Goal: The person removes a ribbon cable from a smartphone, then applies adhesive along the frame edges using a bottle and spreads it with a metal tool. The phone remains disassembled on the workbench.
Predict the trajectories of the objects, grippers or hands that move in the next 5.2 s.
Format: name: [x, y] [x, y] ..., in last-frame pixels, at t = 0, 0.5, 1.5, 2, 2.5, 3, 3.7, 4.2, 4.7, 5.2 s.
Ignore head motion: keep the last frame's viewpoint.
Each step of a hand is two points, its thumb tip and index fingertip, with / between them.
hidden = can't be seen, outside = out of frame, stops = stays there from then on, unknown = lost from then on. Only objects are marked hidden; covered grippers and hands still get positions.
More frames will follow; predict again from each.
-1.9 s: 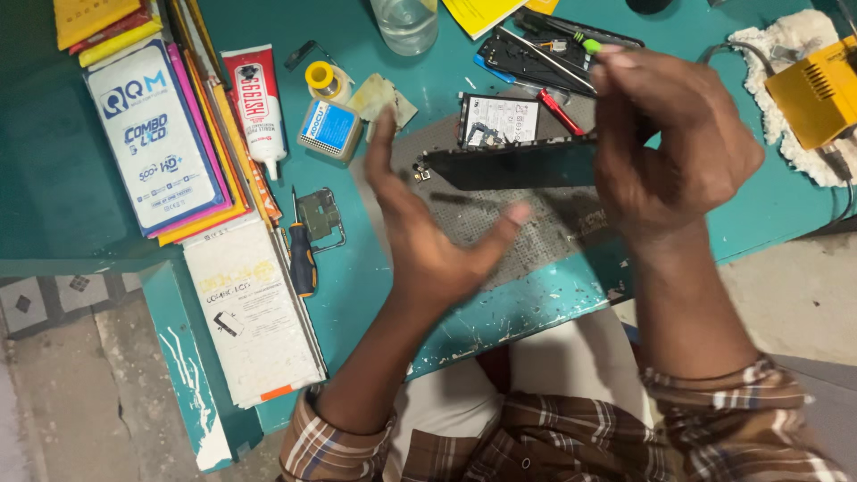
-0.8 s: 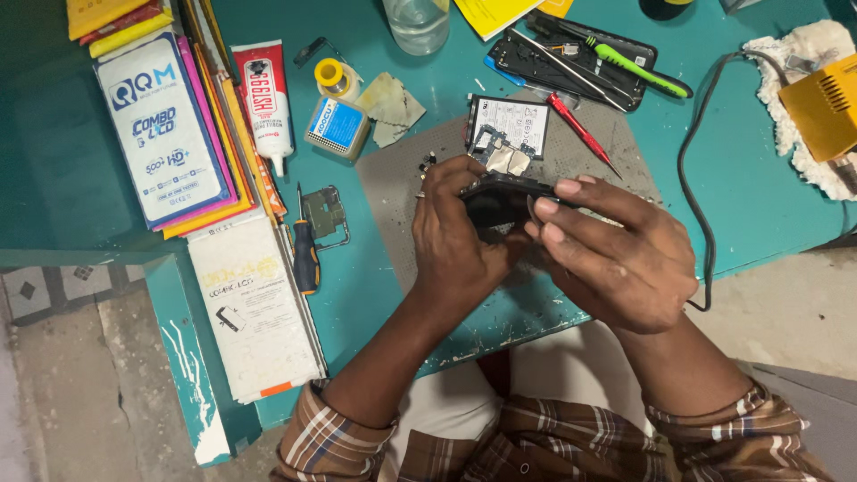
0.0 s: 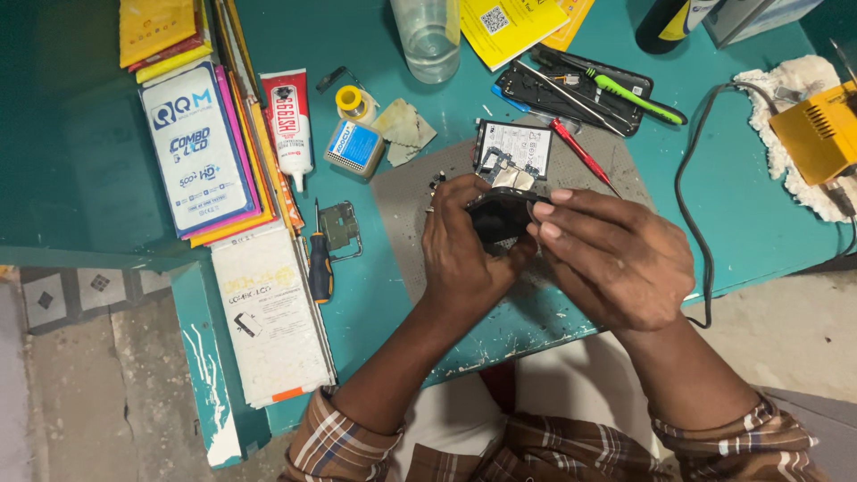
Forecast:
black smartphone frame with screen: [506, 214] [506, 214] [517, 217] [513, 217] [511, 213] [515, 212] [487, 205] stops
small scalpel blade: [529, 213] hidden hidden hidden hidden hidden hidden [536, 202] [530, 194] [525, 186]
left hand: [531, 233]/[483, 187] [527, 234]/[485, 187] [528, 237]/[481, 190] [528, 239]/[476, 185] [525, 233]/[476, 186] [530, 235]/[482, 187] [539, 228]/[472, 183] [546, 235]/[482, 182] [544, 230]/[481, 182] [551, 240]/[492, 173]
right hand: [532, 226]/[548, 223] [551, 216]/[553, 202] [601, 200]/[618, 196] [568, 222]/[595, 230] [568, 219]/[575, 217] [582, 208]/[593, 196] [614, 201]/[630, 203] [550, 211]/[570, 218] [534, 210]/[556, 216] [546, 190]/[555, 182]

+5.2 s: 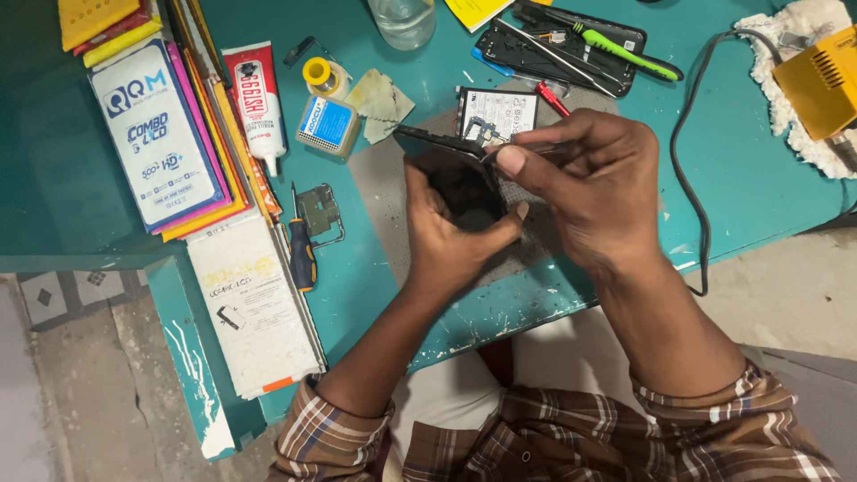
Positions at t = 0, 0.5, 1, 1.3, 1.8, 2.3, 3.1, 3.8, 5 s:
black smartphone frame with screen: [455, 174] [446, 168] [437, 170] [430, 167] [444, 178] [430, 172] [412, 179] [412, 180] [392, 171]
small scalpel blade: [490, 153] hidden hidden hidden [475, 177] [479, 179] [472, 185] [466, 191] [465, 204]
left hand: [523, 210]/[458, 142] [512, 210]/[457, 155] [505, 209]/[449, 157] [479, 186]/[441, 153] [509, 211]/[449, 150] [493, 198]/[433, 148] [467, 195]/[409, 165] [487, 208]/[413, 163] [455, 183]/[401, 157]
right hand: [512, 156]/[522, 147] [503, 178]/[521, 177] [484, 192]/[501, 198] [470, 207]/[487, 207] [494, 180]/[506, 176] [497, 187]/[511, 181] [460, 228]/[471, 222] [481, 196]/[489, 185] [469, 232]/[484, 227]

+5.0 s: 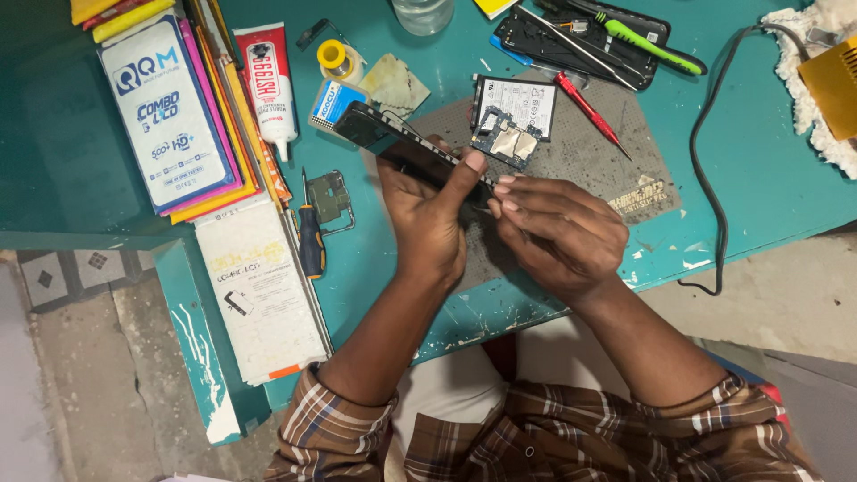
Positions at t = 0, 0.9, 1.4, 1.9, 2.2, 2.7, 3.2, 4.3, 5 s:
small scalpel blade: [489, 186] [490, 184] hidden hidden hidden hidden [509, 201] hidden hidden
left hand: [477, 165]/[422, 137] [480, 165]/[422, 135] [462, 162]/[423, 140] [460, 160]/[420, 139] [461, 160]/[419, 137] [467, 161]/[408, 125] [463, 160]/[421, 136] [451, 159]/[422, 148] [454, 162]/[417, 139]
right hand: [491, 216]/[508, 210] [508, 190]/[518, 183] [536, 188]/[551, 193] [517, 216]/[536, 223] [513, 222]/[530, 224] [510, 226]/[519, 220] [530, 206]/[540, 200] [521, 220]/[540, 228] [523, 219]/[537, 221]

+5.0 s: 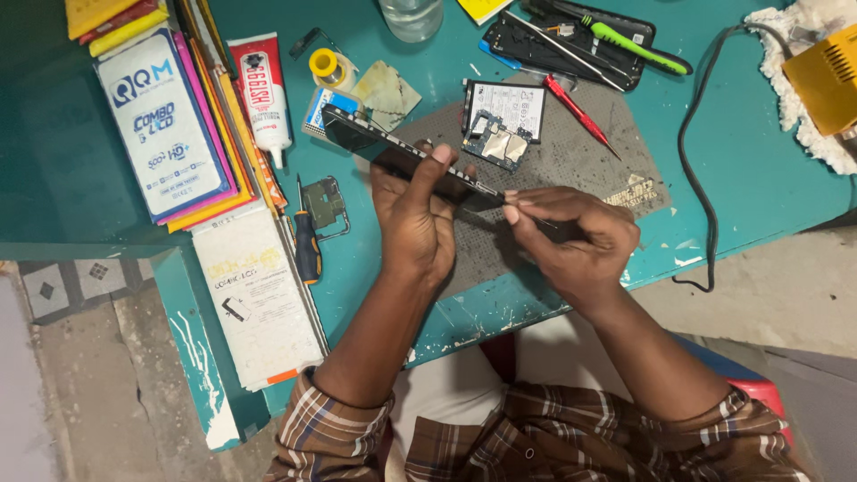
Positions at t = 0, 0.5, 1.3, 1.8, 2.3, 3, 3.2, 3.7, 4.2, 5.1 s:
black smartphone frame with screen: [408, 159] [414, 159] [468, 158] [512, 172] [526, 184] [513, 179] stops
left hand: [444, 158]/[407, 137] [441, 154]/[419, 136] [474, 163]/[520, 156] [555, 212]/[509, 184] [512, 200]/[498, 137] [506, 197]/[488, 133] stops
right hand: [513, 213]/[526, 214] [519, 219]/[535, 215] [533, 191]/[549, 194] [550, 107]/[559, 112] [579, 135]/[603, 140] [543, 199]/[570, 210] [539, 203]/[567, 211] [535, 198]/[562, 209] [566, 181]/[588, 176] [570, 208]/[591, 217]

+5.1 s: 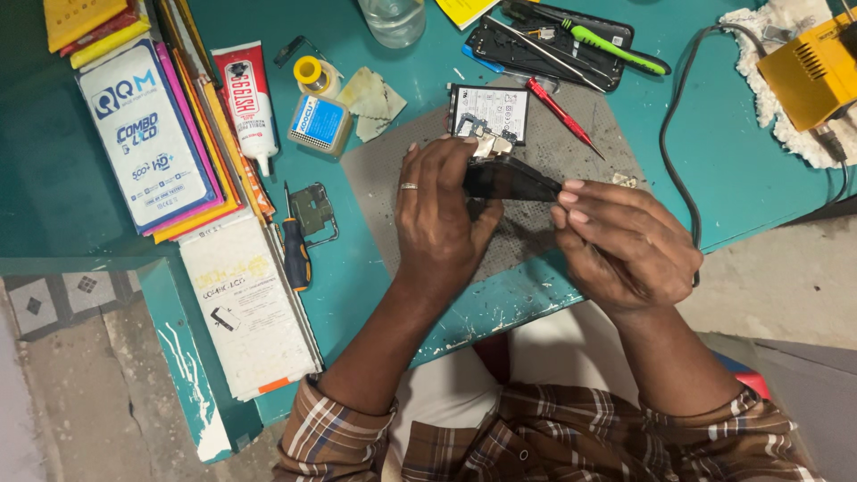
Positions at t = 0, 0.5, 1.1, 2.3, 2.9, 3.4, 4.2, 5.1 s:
black smartphone frame with screen: [502, 181] [504, 179] [413, 152] [434, 167] [408, 175] [404, 167] [411, 165] [408, 155]
long metal tweezers: [544, 54] [544, 54] [544, 54] [544, 54] [544, 54] [544, 54] [544, 54] [639, 44]
red precision screwdriver: [561, 115] [561, 115] [561, 115] [561, 115] [561, 115] [561, 115] [554, 108] [551, 99]
left hand: [495, 199]/[470, 143] [495, 201]/[466, 141] [469, 174]/[383, 107] [364, 162]/[440, 100] [338, 165]/[425, 113] [337, 149]/[407, 105] [328, 155]/[420, 105] [330, 150]/[414, 105]
right hand: [557, 210]/[578, 219] [576, 205]/[597, 215] [566, 167]/[579, 165] [459, 260]/[483, 179] [449, 278]/[465, 233] [547, 178]/[550, 153] [568, 138]/[563, 106] [607, 94]/[621, 60]

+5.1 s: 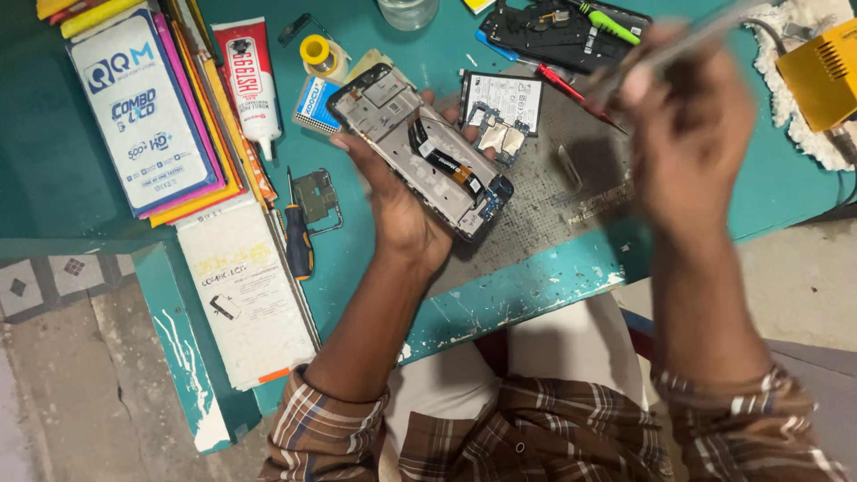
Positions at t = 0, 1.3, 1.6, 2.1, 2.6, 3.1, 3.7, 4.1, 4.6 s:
black smartphone frame with screen: [420, 151] [429, 163] [428, 165] [426, 166] [429, 167] [426, 166] [412, 161] [409, 160] [404, 157]
small scalpel blade: [569, 166] [569, 166] [569, 166] [569, 166] [569, 166] [569, 166] [565, 166] [558, 173] [523, 193]
long metal tweezers: [676, 47] [576, 140] [565, 133] [551, 125] [536, 126] [606, 68] [593, 71] stops
left hand: [341, 144]/[427, 98] [391, 140]/[429, 120] [386, 135]/[428, 124] [384, 139]/[427, 122] [386, 136]/[423, 128] [381, 138]/[415, 126] [362, 137]/[398, 122] [358, 134]/[398, 120] [355, 131]/[385, 129]
right hand: [636, 96]/[652, 62] [531, 178]/[537, 156] [527, 172]/[530, 147] [520, 171]/[518, 137] [521, 157]/[532, 101] [604, 95]/[623, 46] [573, 188]/[591, 175] [581, 189]/[586, 176] [544, 205]/[541, 201]

